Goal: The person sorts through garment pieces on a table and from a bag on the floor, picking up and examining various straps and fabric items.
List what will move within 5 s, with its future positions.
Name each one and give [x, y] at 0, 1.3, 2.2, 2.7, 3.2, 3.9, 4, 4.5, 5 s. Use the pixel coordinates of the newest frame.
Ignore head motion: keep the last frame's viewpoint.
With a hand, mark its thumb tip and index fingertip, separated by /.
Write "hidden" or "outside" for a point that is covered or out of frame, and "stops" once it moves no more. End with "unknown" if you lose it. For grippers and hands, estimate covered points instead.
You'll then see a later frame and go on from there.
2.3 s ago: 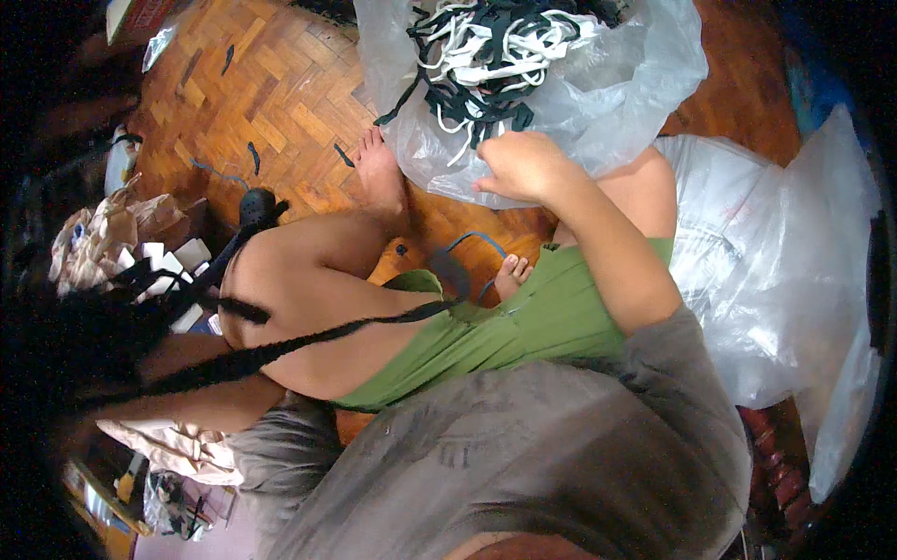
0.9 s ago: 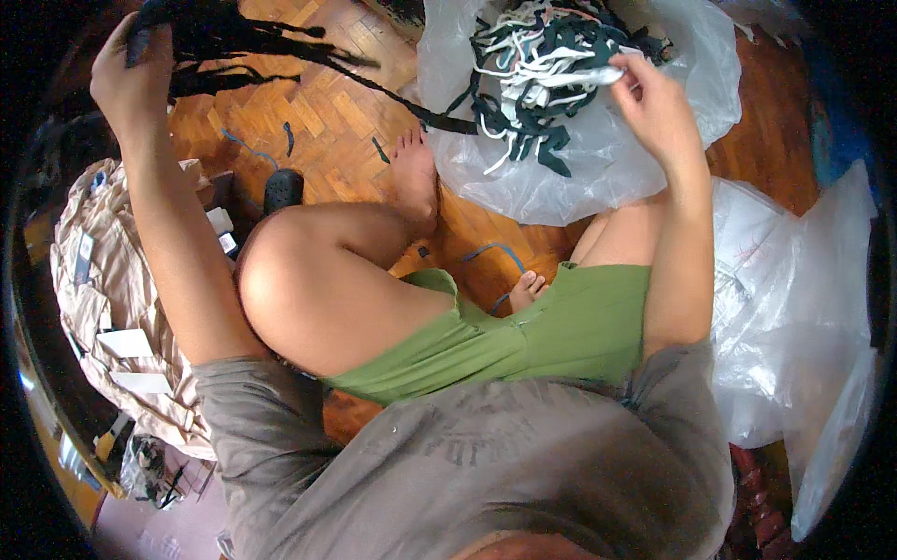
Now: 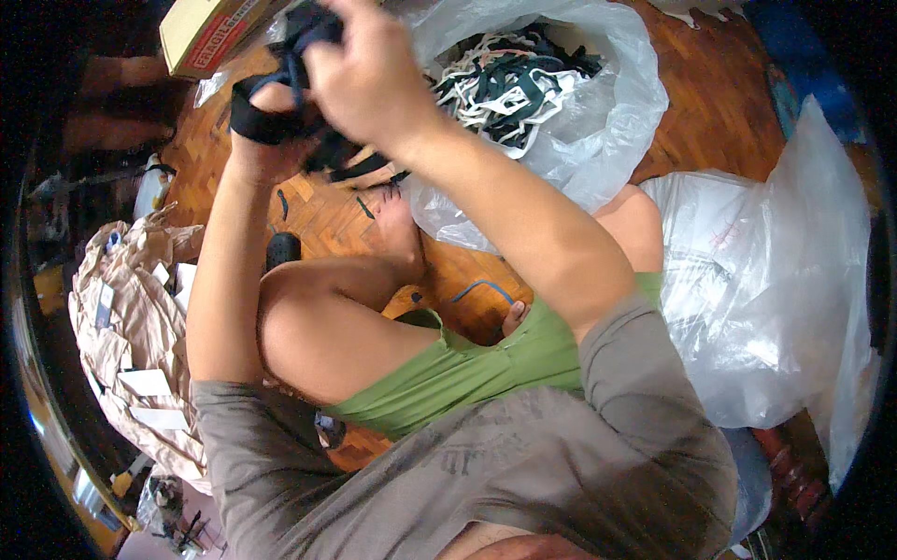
small bundle of black straps: [297, 87] [357, 164] stops
tangled pile of multicolored straps: [507, 84] [498, 107] [502, 122] [505, 108] [500, 110] [496, 119] stops
large bundle of black straps: hidden hidden hidden hidden hidden [542, 70] [535, 68] [494, 61] [380, 64]
left hand: [293, 89]/[332, 81] [417, 77]/[428, 60] [462, 127]/[467, 92] [456, 140]/[478, 107] [454, 118]/[433, 116] [560, 90]/[562, 97] outside/[417, 26] outside/[500, 20] outside/[441, 35]
right hand: [297, 56]/[311, 29] [509, 115]/[523, 81] [522, 73]/[526, 43] [532, 149]/[532, 125] [505, 194]/[493, 158] [579, 37]/[583, 25] [551, 44]/[549, 32] [525, 56]/[527, 36] [537, 129]/[528, 116]

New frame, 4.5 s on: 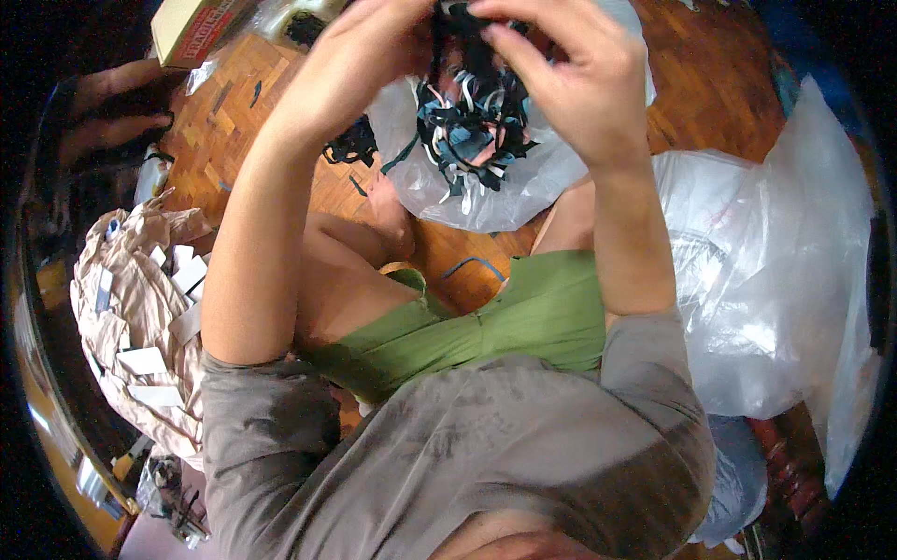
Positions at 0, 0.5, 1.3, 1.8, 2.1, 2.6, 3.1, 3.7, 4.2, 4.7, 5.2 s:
large bundle of black straps: [462, 31] [356, 40] [404, 10] [313, 23] [297, 29] [306, 2] [453, 23] [328, 53] [261, 57] [207, 67] [279, 77]
left hand: outside outside/[415, 10] outside outside outside outside outside/[469, 2] outside [505, 21]/[505, 26] [187, 39]/[154, 43] outside
right hand: [494, 25]/[495, 5] [527, 103]/[519, 91] [421, 88]/[437, 88] [569, 53]/[559, 86] [559, 65]/[552, 96] [658, 20]/[627, 37] [472, 48]/[467, 12] [522, 90]/[518, 78] [513, 12]/outside [538, 116]/[544, 104] [477, 85]/[486, 73]

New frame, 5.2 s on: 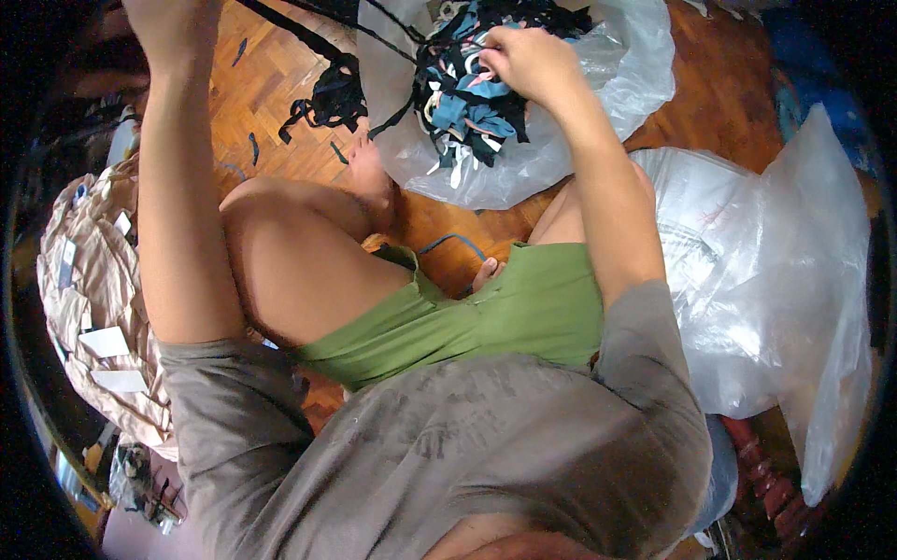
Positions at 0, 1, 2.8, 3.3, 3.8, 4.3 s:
large bundle of black straps: [273, 17] hidden [516, 36] [496, 40] [477, 45] [459, 49]
right hand: [482, 54]/[492, 43] outside outside/[549, 9] [452, 83]/[451, 69] [507, 69]/[509, 58] outside

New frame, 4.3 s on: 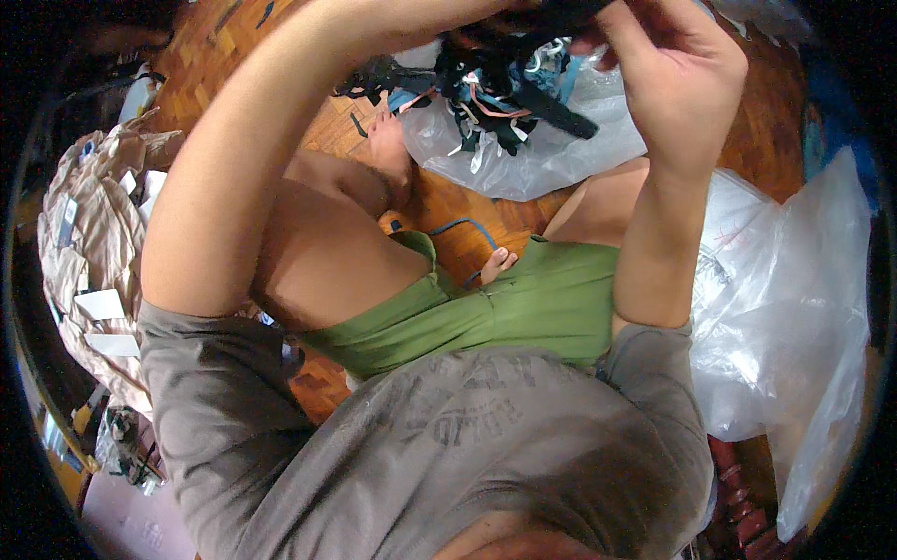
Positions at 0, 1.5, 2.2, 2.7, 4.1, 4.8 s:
large bundle of black straps: [512, 31] [257, 20] [293, 22] outside outside [259, 13]
right hand: outside [487, 55]/[503, 53] outside outside outside [455, 114]/[476, 107]

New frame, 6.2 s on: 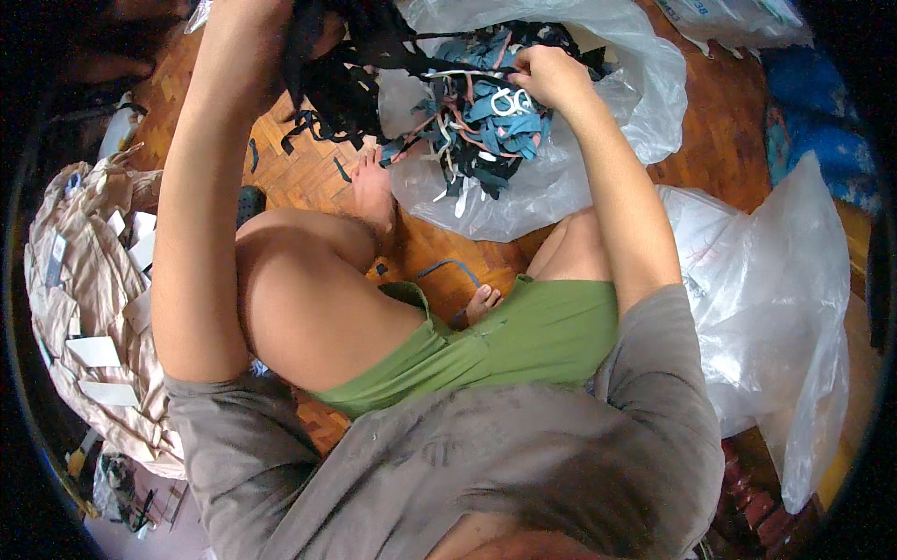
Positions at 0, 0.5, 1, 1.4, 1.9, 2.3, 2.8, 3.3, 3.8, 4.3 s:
large bundle of black straps: [343, 35] [395, 75] [290, 37] [406, 57] [327, 34] [343, 31] [474, 73] [350, 38] [496, 13] [334, 96]
left hand: outside [427, 10]/outside unknown
right hand: [507, 65]/[512, 60] outside [524, 44]/[521, 49] [450, 5]/outside [556, 74]/[565, 66] [614, 166]/[630, 153] [638, 41]/[613, 42] [542, 67]/[554, 63] [370, 175]/[393, 140] [516, 51]/[521, 41]

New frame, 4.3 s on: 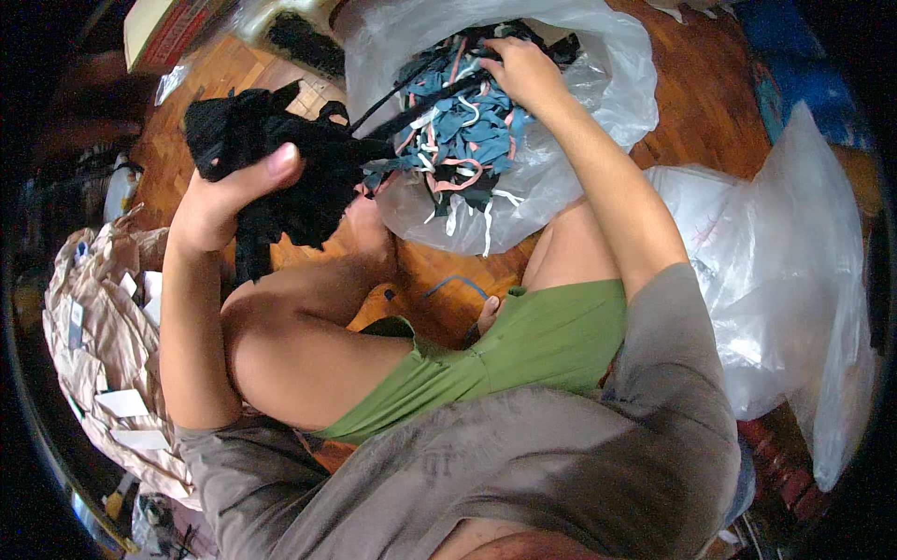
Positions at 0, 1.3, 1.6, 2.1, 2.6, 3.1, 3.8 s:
large bundle of black straps: [287, 157] [291, 140] [315, 120] [382, 141] [375, 174] [343, 165] [342, 171]
left hand: [280, 154]/[283, 145] [299, 117]/[312, 98] [325, 104]/[338, 88] [407, 115]/[394, 137] [398, 161]/[382, 169] [356, 68]/[397, 103] [357, 135]/[352, 152]
right hand: [473, 59]/[477, 48] [484, 36]/[489, 30] [461, 44]/[470, 30] [441, 183]/[444, 170] [442, 58]/[451, 53] [352, 123]/[346, 113] [443, 215]/[450, 210]

